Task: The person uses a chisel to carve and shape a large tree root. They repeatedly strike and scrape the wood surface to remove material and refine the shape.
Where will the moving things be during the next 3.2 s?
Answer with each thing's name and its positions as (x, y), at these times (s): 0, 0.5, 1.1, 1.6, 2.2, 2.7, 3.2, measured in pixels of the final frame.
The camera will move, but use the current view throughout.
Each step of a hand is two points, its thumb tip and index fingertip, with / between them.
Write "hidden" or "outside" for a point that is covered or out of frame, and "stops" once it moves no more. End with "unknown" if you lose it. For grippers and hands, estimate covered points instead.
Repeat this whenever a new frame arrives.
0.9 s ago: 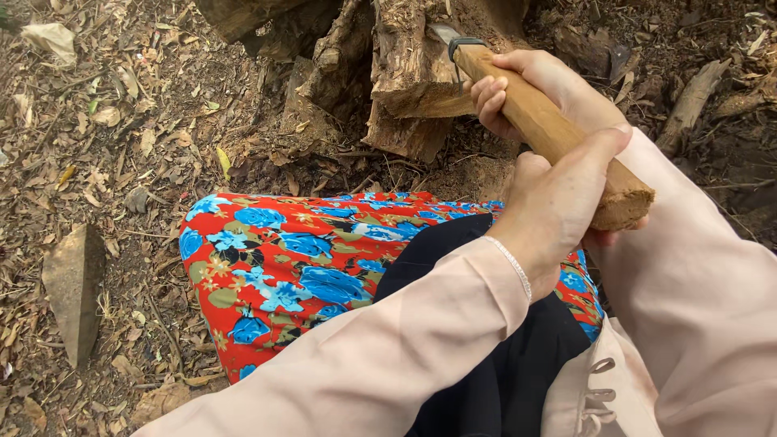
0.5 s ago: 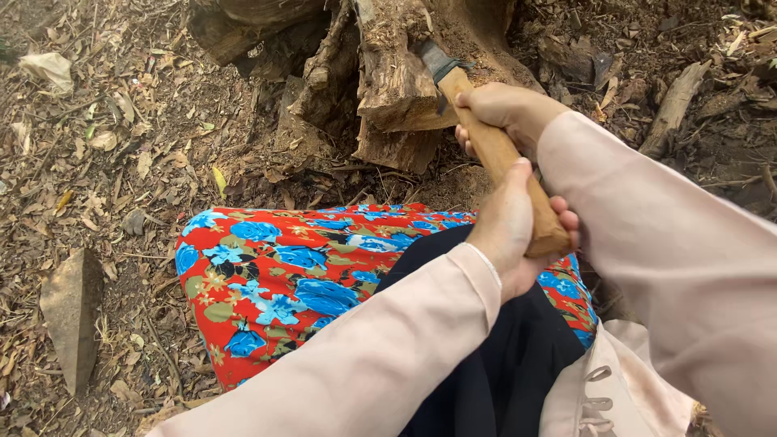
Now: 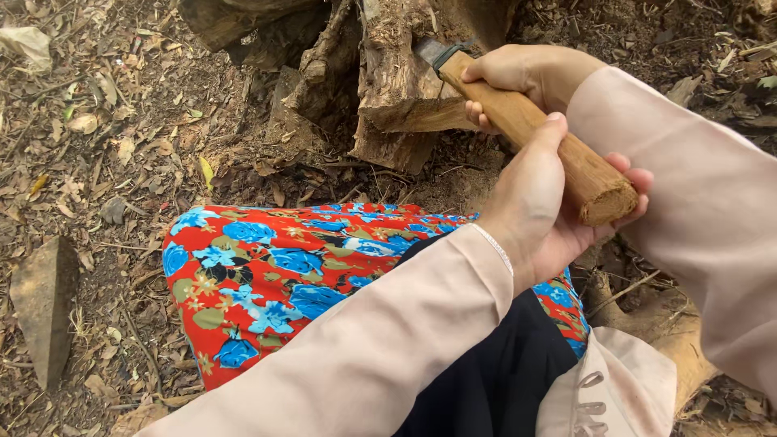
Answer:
wooden-handled chisel: (522, 121) (490, 132) (520, 71) outside (622, 38) (607, 25) (589, 93)
left hand: (552, 131)/(604, 158) (498, 146)/(528, 179) (555, 36)/(629, 63) outside (725, 13)/outside outside/(756, 23) (655, 92)/(713, 136)
right hand: (463, 77)/(461, 94) (455, 80)/(447, 92) (491, 78)/(468, 95) (569, 88)/(547, 107) (586, 54)/(579, 65) (528, 19)/(529, 16) (482, 64)/(483, 52)

